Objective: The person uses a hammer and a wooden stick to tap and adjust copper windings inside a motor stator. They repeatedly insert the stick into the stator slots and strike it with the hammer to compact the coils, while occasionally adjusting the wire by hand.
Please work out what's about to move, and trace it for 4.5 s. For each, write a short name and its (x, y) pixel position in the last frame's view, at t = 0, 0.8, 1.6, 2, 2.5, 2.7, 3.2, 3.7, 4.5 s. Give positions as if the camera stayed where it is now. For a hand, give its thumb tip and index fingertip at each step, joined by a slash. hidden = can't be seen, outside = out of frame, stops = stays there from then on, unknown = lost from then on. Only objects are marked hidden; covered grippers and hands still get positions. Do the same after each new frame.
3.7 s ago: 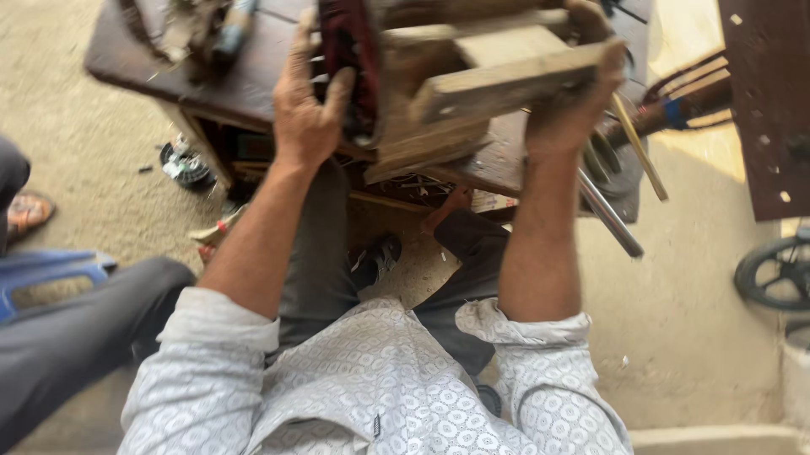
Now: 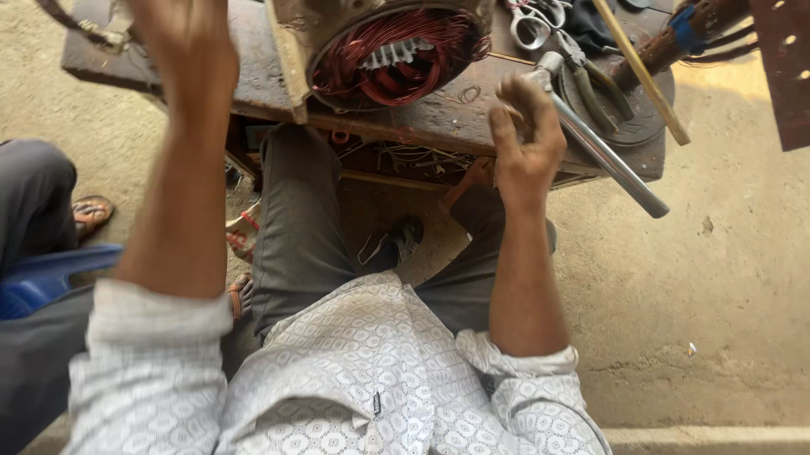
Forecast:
long wooden stick: (637, 63) (664, 23) (394, 240) (457, 286) (404, 246) (397, 234) (398, 246) (389, 229) (411, 240)
steel ball-peen hammer: (592, 136) (592, 136) (592, 136) (592, 136) (571, 143) (566, 150) (507, 166) (446, 135) (495, 140)
left hand: outside (341, 208)/(339, 196) (441, 267)/(464, 238) (464, 307)/(471, 271) (429, 295)/(426, 289) (429, 288)/(419, 269) (439, 293)/(419, 267) (429, 278)/(417, 257) (453, 287)/(441, 264)
right hand: (495, 107)/(518, 79) (630, 117)/(638, 116) (461, 227)/(457, 241) (451, 193)/(459, 185) (537, 129)/(562, 108) (547, 136)/(568, 119) (508, 170)/(515, 169) (434, 148)/(451, 149) (476, 144)/(493, 155)

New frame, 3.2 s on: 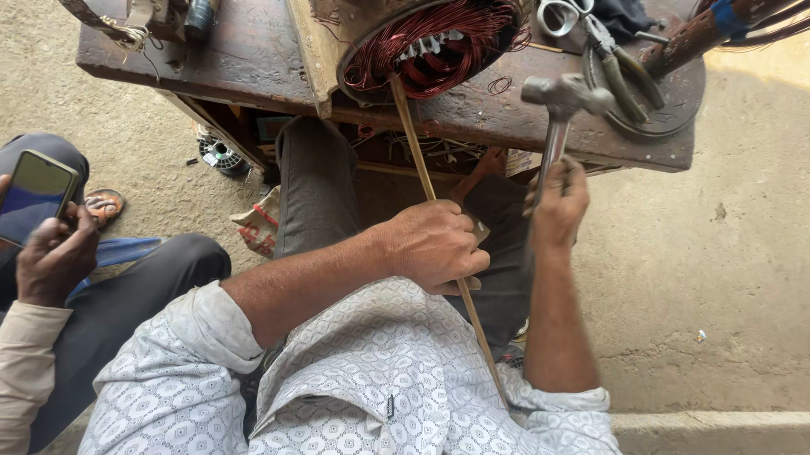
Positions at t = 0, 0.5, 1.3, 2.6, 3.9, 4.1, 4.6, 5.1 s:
long wooden stick: (449, 243) (434, 226) (457, 237) (432, 193) (482, 210) (484, 207) (500, 207) (528, 209)
steel ball-peen hammer: (551, 158) (492, 127) (546, 132) (524, 165) (529, 166) (560, 141) (594, 125) (608, 136)
left hand: (472, 287)/(452, 260) (460, 272)/(449, 250) (485, 281)/(473, 257) (446, 242)/(443, 236) (514, 253)/(504, 238) (516, 254)/(509, 235) (568, 249)/(565, 224) (583, 249)/(570, 227)
right hand: (543, 161)/(548, 160) (469, 138)/(486, 140) (514, 135)/(532, 146) (495, 148)/(503, 145) (490, 132)/(502, 130) (504, 115)/(505, 104) (489, 100)/(508, 100) (514, 100)/(537, 98)

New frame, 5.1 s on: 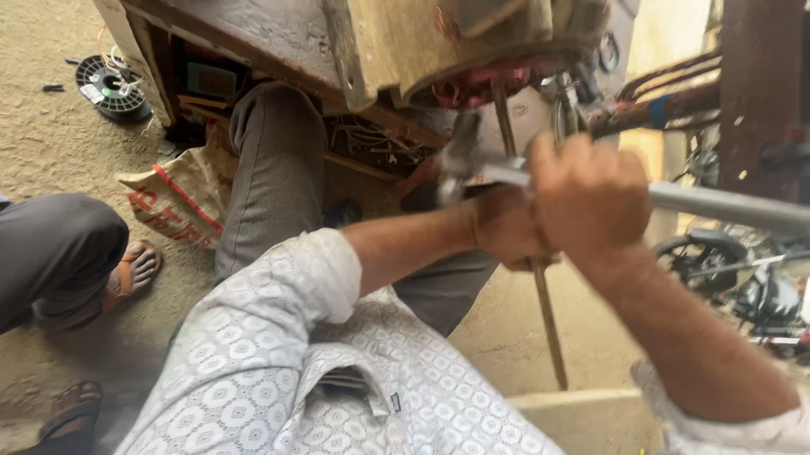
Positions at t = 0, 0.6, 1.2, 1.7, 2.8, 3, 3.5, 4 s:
long wooden stick: (532, 234) (509, 234) (514, 216) (510, 216) (471, 252) (469, 247) (476, 259) (443, 233)
steel ball-peen hammer: (607, 190) (619, 209) (581, 201) (579, 201) (543, 176) (575, 185) (562, 172) (507, 162)
left hand: (558, 270)/(550, 251) (520, 270)/(516, 254) (527, 266)/(532, 248) (522, 264)/(520, 248) (475, 285)/(467, 259) (478, 287)/(468, 260) (485, 294)/(473, 265) (449, 275)/(439, 257)
right hand: (549, 143)/(565, 146) (589, 181)/(591, 185) (550, 170)/(557, 172) (548, 170)/(557, 180) (512, 186)/(526, 181) (525, 188)/(537, 198) (509, 185)/(522, 182) (470, 174)/(480, 180)

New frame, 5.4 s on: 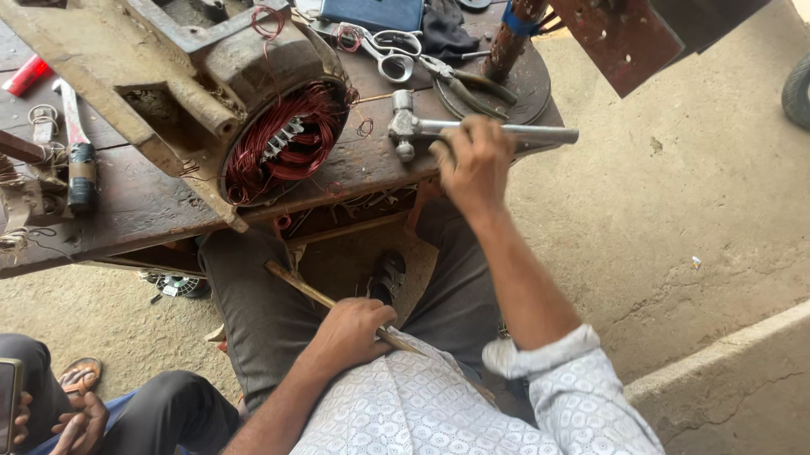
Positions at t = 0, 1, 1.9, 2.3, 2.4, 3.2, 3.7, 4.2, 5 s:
long wooden stick: (344, 312) (471, 222) (428, 73) (424, 117) stops
steel ball-peen hammer: (478, 130) (449, 139) stops
left hand: (397, 343)/(391, 323) (275, 291)/(262, 291) (288, 281)/(280, 286) (290, 279)/(281, 285) (289, 279)/(280, 285) (282, 280)/(274, 285) (286, 280)/(278, 284) stops
right hand: (426, 153)/(439, 138) (534, 264)/(530, 251) (459, 98)/(458, 84) (321, 138)/(359, 84) (309, 129)/(355, 86) (317, 106)/(345, 112) (334, 123)/(367, 98) (350, 111)/(350, 95) (342, 157)/(371, 123)

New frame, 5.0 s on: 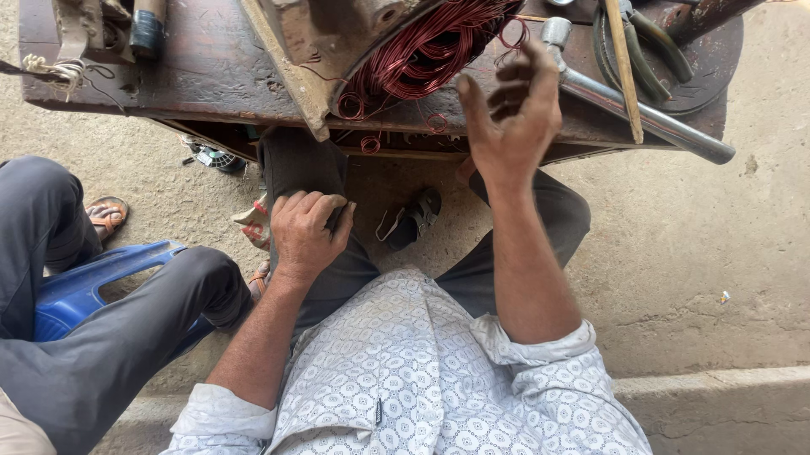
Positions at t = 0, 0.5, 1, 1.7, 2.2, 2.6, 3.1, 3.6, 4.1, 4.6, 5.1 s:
right hand: (460, 80)/(515, 47) (459, 48)/(516, 7) (451, 47)/(503, 13) (412, 119)/(429, 120) (421, 108)/(431, 92) (413, 98)/(412, 81) (455, 99)/(465, 90) (454, 82)/(445, 68) (460, 73)/(476, 74) (449, 47)/(470, 52) (470, 77)/(475, 97)

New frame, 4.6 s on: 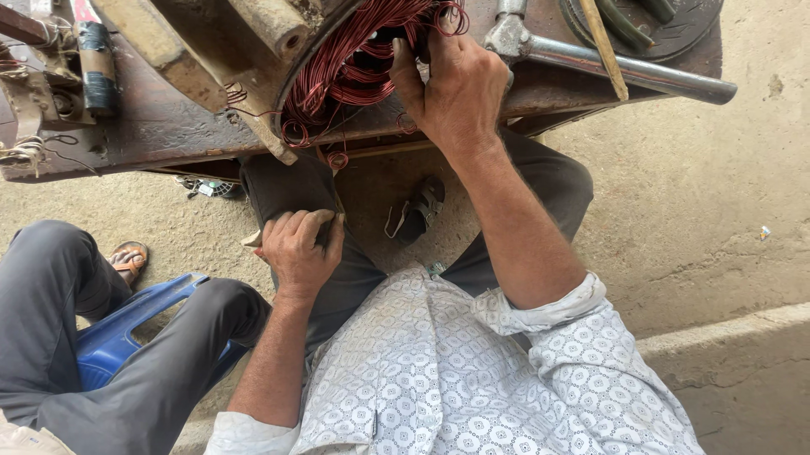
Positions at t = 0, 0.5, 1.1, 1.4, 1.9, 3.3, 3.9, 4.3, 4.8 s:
left hand: (338, 215)/(329, 221) (338, 215)/(329, 221) (337, 214)/(329, 220) (337, 214)/(328, 220) (346, 217)/(333, 214) (343, 118)/(364, 113) (306, 191)/(261, 175) (283, 200)/(270, 190) (304, 206)/(293, 196)
right hand: (396, 39)/(420, 38) (425, 64)/(437, 83) (415, 83)/(430, 88) (415, 82)/(425, 84) (419, 80)/(426, 94) (407, 62)/(422, 64) stops

